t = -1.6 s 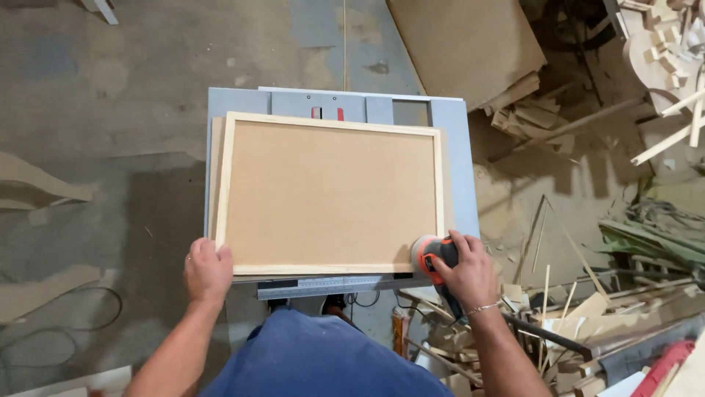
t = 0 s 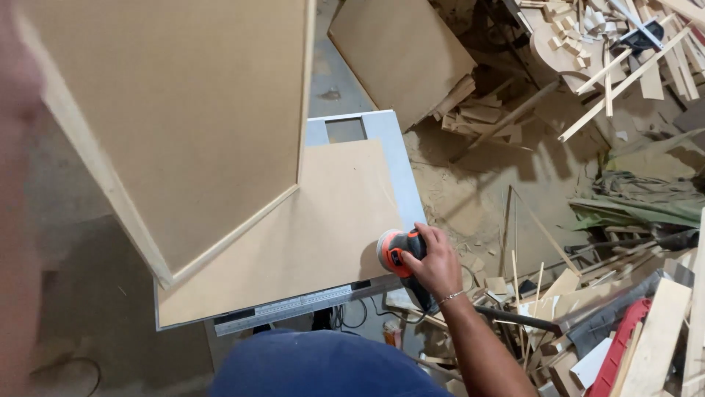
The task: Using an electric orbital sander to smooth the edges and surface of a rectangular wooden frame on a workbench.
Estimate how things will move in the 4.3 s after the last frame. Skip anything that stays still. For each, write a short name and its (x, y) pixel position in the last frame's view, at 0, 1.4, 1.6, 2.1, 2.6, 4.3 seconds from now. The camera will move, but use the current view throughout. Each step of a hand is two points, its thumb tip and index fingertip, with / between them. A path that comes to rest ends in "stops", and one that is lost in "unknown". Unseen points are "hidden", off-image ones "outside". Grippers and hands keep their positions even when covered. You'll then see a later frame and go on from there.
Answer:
orange and black orbital sander: (401, 250) (402, 307) (397, 305) (386, 287) (371, 280) (400, 244)
rectangular wooden frame with backing panel: (176, 77) (263, 206) (267, 217) (283, 215) (270, 206) (257, 208)
left hand: (48, 37)/(36, 23) (257, 148)/(250, 151) (263, 155)/(258, 150) (250, 178)/(225, 154) (189, 250)/(170, 218) unknown
right hand: (404, 256)/(416, 226) (407, 314)/(429, 287) (405, 314)/(426, 286) (394, 295)/(410, 262) (380, 286)/(391, 252) (400, 247)/(415, 228)

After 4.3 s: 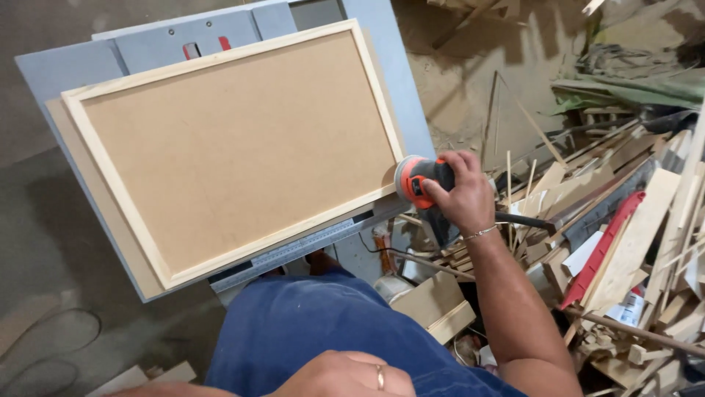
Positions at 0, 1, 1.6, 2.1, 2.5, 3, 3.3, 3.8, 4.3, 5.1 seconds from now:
orange and black orbital sander: (423, 181) (407, 159) (390, 104) (371, 64) (365, 49) (372, 71) (378, 89) (387, 121) (402, 162) (382, 97)
right hand: (425, 184)/(441, 160) (410, 168)/(422, 124) (391, 110)/(402, 60) (376, 65)/(382, 8) (370, 49)/(374, 5) (378, 73)/(379, 25) (383, 97)/(386, 47) (393, 133)/(396, 84) (410, 178)/(410, 133) (386, 105)/(394, 54)

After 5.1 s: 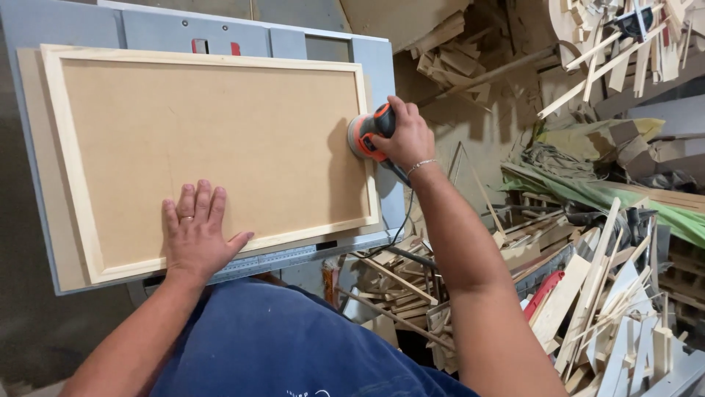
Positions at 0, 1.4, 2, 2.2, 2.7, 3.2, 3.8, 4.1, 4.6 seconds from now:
orange and black orbital sander: (371, 133) (370, 145) (377, 194) (379, 207) (364, 225) (339, 228) (376, 216) (375, 191) (371, 143)
right hand: (373, 141)/(389, 100) (373, 156)/(385, 115) (381, 209)/(392, 169) (383, 225)/(393, 186) (366, 244)/(376, 204) (343, 250)/(350, 209) (378, 232)/(393, 194) (379, 207)/(393, 169) (373, 153)/(387, 112)

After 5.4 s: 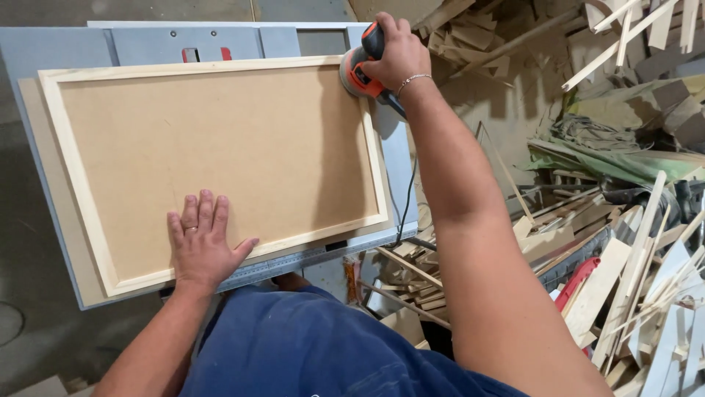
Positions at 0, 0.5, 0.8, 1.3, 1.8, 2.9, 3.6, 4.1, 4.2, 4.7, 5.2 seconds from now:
orange and black orbital sander: (362, 66) (365, 74) (369, 92) (373, 128) (378, 155) (378, 219) (358, 230) (310, 244) (299, 248) (226, 263) (177, 279)
left hand: (256, 241)/(222, 197) (254, 241)/(219, 196) (255, 240)/(218, 196) (255, 238)/(217, 195) (253, 239)/(220, 198) (238, 234)/(215, 195) (140, 215)/(108, 168) (133, 216)/(102, 166) stops
right hand: (370, 67)/(378, 24) (374, 77)/(378, 31) (377, 97)/(381, 52) (380, 137)/(383, 94) (383, 169)/(387, 123) (379, 237)/(391, 197) (359, 240)/(386, 205) (312, 257)/(337, 217) (301, 259)/(326, 218) (228, 281)/(246, 236) (172, 299)/(185, 250)

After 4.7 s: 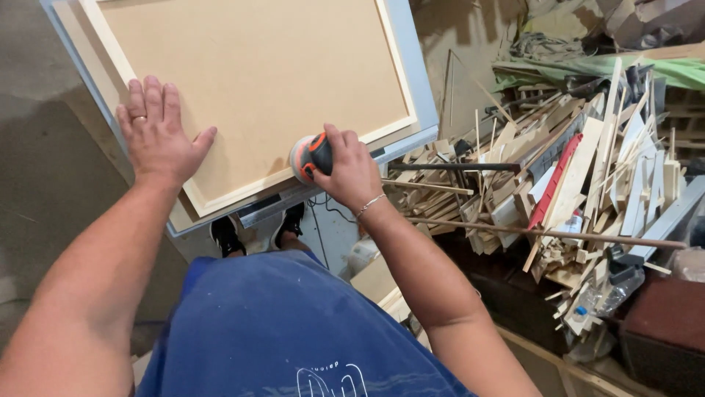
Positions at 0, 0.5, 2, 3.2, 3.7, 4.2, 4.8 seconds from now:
orange and black orbital sander: (313, 157) (277, 174) (414, 126) (362, 139) (311, 159) (261, 186) (228, 203)
right hand: (316, 174)/(327, 128) (275, 194)/(281, 144) (417, 128)/(440, 94) (368, 147)/(380, 102) (318, 174)/(323, 123) (270, 207)/(265, 155) (247, 240)/(220, 182)

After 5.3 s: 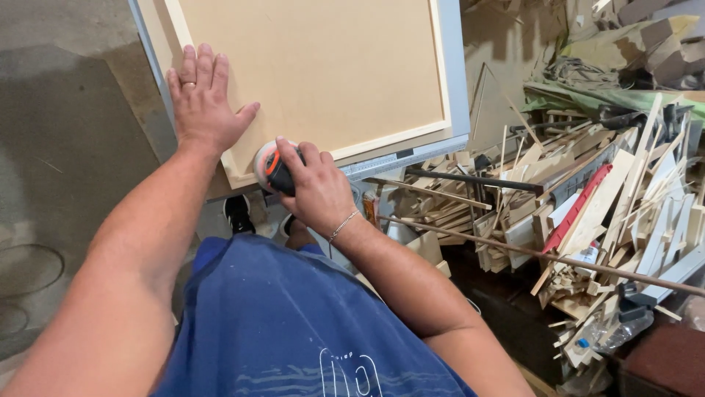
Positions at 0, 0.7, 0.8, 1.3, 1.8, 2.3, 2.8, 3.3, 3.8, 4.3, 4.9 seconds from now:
orange and black orbital sander: (277, 168) (318, 153) (326, 151) (359, 145) (393, 139) (385, 140) (341, 152) (296, 159) (322, 142) (393, 125) (441, 120)
right hand: (282, 195)/(281, 141) (321, 174)/(332, 122) (331, 172)/(343, 119) (362, 161)/(382, 114) (397, 149)/(420, 106) (388, 151)/(410, 107) (341, 170)/(355, 122) (290, 183)/(298, 131) (315, 166)/(330, 113) (387, 135)/(416, 96) (441, 126)/(470, 93)

